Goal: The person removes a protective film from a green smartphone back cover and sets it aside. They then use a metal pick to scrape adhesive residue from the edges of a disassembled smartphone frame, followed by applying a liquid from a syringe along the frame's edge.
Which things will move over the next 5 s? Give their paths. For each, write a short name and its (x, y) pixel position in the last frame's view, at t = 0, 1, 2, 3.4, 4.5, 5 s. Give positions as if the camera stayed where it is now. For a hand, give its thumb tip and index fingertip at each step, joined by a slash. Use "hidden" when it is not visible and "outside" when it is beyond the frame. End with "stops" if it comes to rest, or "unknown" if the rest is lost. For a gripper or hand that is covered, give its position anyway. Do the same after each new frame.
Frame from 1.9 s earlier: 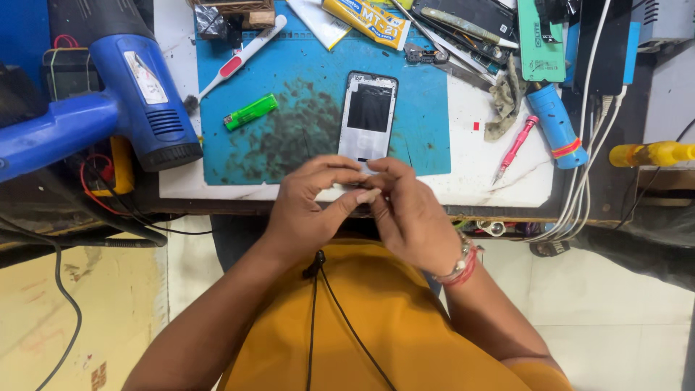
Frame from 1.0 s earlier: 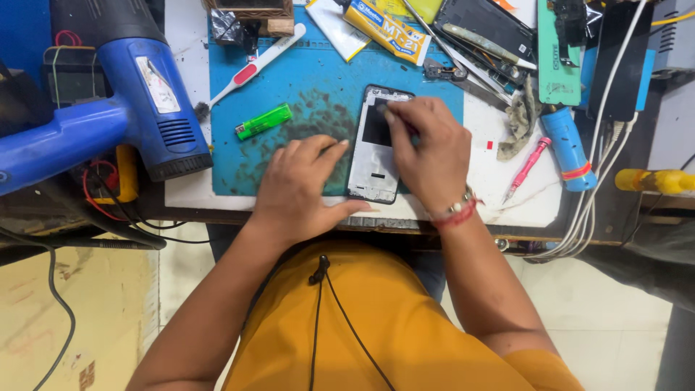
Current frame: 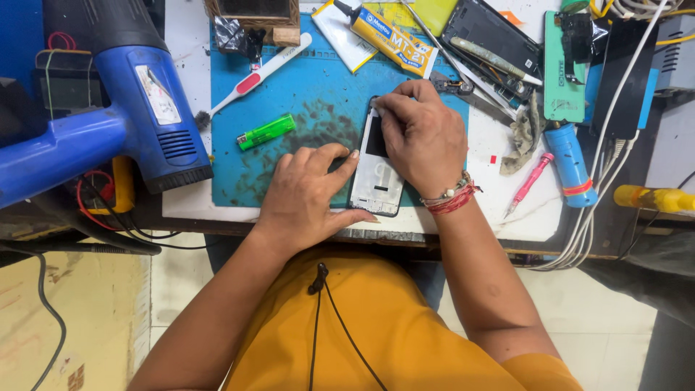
disassembled smartphone frame: (384, 155) (384, 155) (383, 167) (369, 153) stops
metal tweezers used as a pick: (479, 80) (479, 80) (479, 80) (479, 194) (467, 207) (466, 205)
left hand: (369, 222)/(355, 160) (366, 221)/(356, 158) (383, 206)/(398, 119) (407, 208)/(405, 177) stops
right hand: (384, 111)/(380, 102) (367, 187)/(363, 179) (489, 153)/(496, 144) (457, 177)/(461, 168) (441, 183)/(443, 172) (440, 182)/(442, 171)

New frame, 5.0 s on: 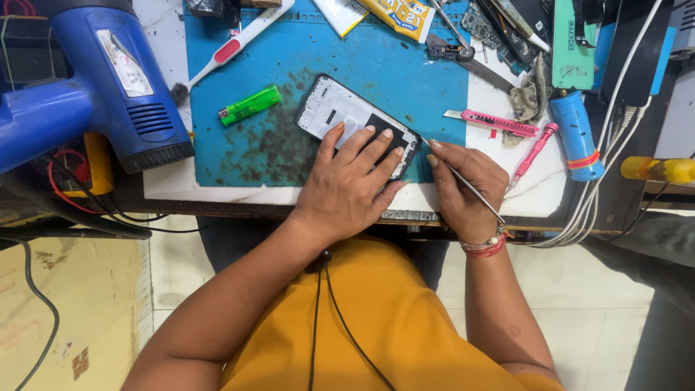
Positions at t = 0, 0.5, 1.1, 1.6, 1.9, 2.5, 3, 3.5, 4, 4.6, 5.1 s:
metal tweezers used as a pick: (463, 180) (433, 149) (411, 126) (469, 172) (472, 177) (469, 180) (457, 171) (452, 166) (465, 172) (449, 161) (376, 101)
right hand: (434, 156)/(436, 143) (393, 126)/(392, 115) (365, 103)/(359, 92) (430, 151)/(431, 138) (435, 152)/(436, 140) (435, 153)/(436, 143) (424, 146)/(424, 137) (419, 142)/(418, 134) (428, 147)/(428, 139) (410, 133)/(411, 126) (336, 87)/(332, 76)

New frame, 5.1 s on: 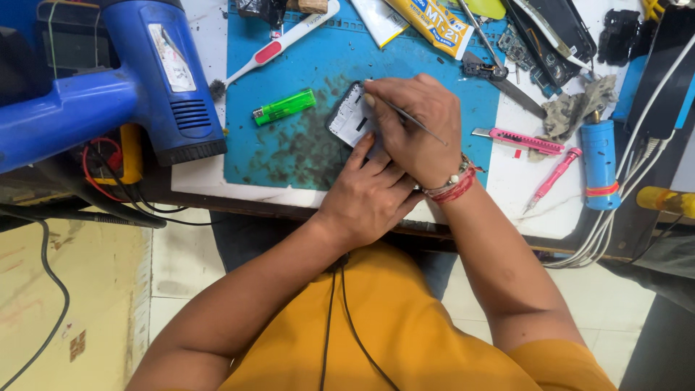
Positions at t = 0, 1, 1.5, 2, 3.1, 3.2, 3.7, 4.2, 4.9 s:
metal tweezers used as a pick: (406, 115) (384, 121) (410, 101) (371, 135) (381, 128) (382, 126) (386, 116) (412, 99) (463, 144)
right hand: (374, 100)/(372, 89) (359, 116)/(355, 104) (360, 101)/(359, 92) (351, 121)/(345, 110) (343, 134)/(336, 123) (345, 137)/(339, 126) (346, 121)/(342, 110) (373, 86)/(373, 77) (424, 125)/(426, 121)

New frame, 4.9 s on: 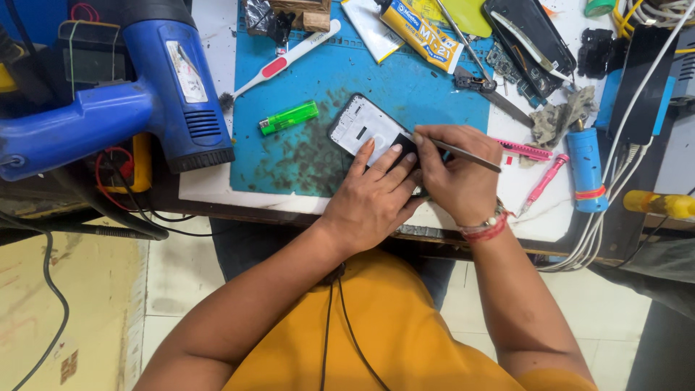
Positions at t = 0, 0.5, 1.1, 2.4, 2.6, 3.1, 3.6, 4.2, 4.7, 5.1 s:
disassembled smartphone frame: (384, 146) (386, 147) (392, 145) (385, 144) (385, 144) (387, 144) (392, 144) (397, 145) (407, 146) (406, 156)
metal tweezers used as a pick: (457, 151) (500, 175) (487, 211) (454, 140) (441, 150) (436, 162) (541, 150) (465, 173) (555, 195) (547, 207)
left hand: (419, 202)/(418, 172) (420, 204)/(417, 174) (421, 209)/(423, 191) (408, 194)/(402, 170) (407, 192)/(402, 169) (409, 189)/(405, 168) (415, 167)/(408, 149) (425, 130)/(421, 127) (428, 113)/(424, 76) (424, 194)/(448, 108)
right hand: (420, 134)/(421, 130) (461, 162)/(462, 159) (464, 203)/(454, 201) (454, 144)/(467, 133) (442, 153)/(445, 147) (448, 151)/(448, 150) (512, 144)/(524, 150) (463, 167)/(470, 170) (568, 193)/(524, 182) (544, 192)/(519, 178)

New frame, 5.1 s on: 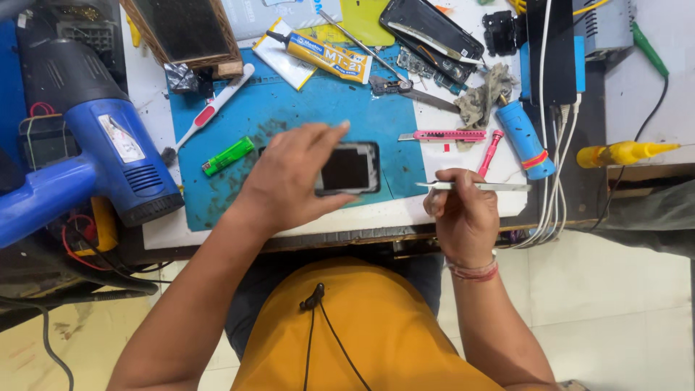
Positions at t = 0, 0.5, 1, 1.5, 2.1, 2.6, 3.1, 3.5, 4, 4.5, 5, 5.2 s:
disassembled smartphone frame: (320, 169) (330, 167) (313, 178) (317, 180) (321, 182) (312, 184) stops
metal tweezers used as a pick: (474, 186) (398, 198) (427, 198) (417, 204) (419, 210) (415, 208) (397, 216) (393, 222) (381, 210) (373, 197) (389, 175) (392, 172)
left hand: (351, 199)/(342, 120) (311, 181)/(308, 162) (311, 226)/(297, 200) (360, 223)/(352, 191) (374, 220)/(358, 188) (345, 211)/(341, 168) stops
right hand: (465, 173)/(443, 166) (373, 177)/(376, 160) (399, 177)/(404, 162) (381, 197)/(387, 179) (388, 192)/(395, 181) (386, 190)/(394, 175) (376, 195)/(375, 179) (375, 199)/(371, 186) (364, 186)/(358, 171) (358, 175)/(352, 161) (359, 162)/(357, 150) (359, 162)/(356, 150)

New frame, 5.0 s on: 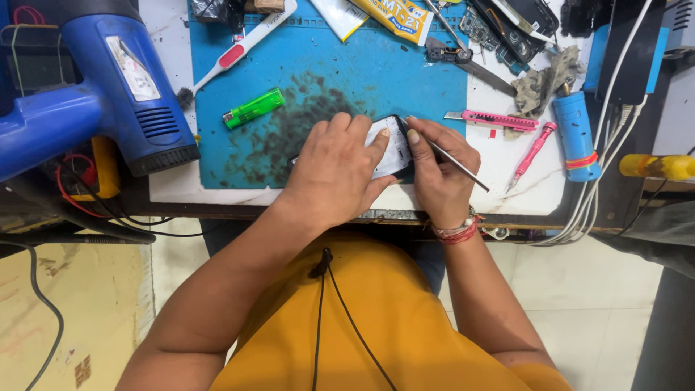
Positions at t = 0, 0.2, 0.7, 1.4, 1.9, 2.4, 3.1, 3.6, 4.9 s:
disassembled smartphone frame: (352, 154) (353, 153) (349, 156) (364, 145) (362, 143) (359, 138) (357, 139) (355, 138) (349, 141)
metal tweezers used as a pick: (444, 154) (449, 150) (442, 147) (479, 200) (484, 182) (461, 194) (460, 179) (435, 164) (447, 204)
left hand: (388, 185)/(384, 133) (388, 184)/(385, 133) (388, 186)/(385, 133) (399, 206)/(414, 149) (409, 203)/(401, 167) (413, 196)/(406, 160) (410, 196)/(404, 161) (406, 194)/(399, 164) (393, 197)/(383, 158)
right hand: (412, 134)/(412, 119) (411, 133)/(411, 119) (398, 137)/(397, 123) (440, 193)/(441, 178) (452, 166)/(458, 149) (435, 169)/(436, 157) (426, 158)/(428, 148) (404, 147)/(404, 135) (425, 182)/(426, 170)

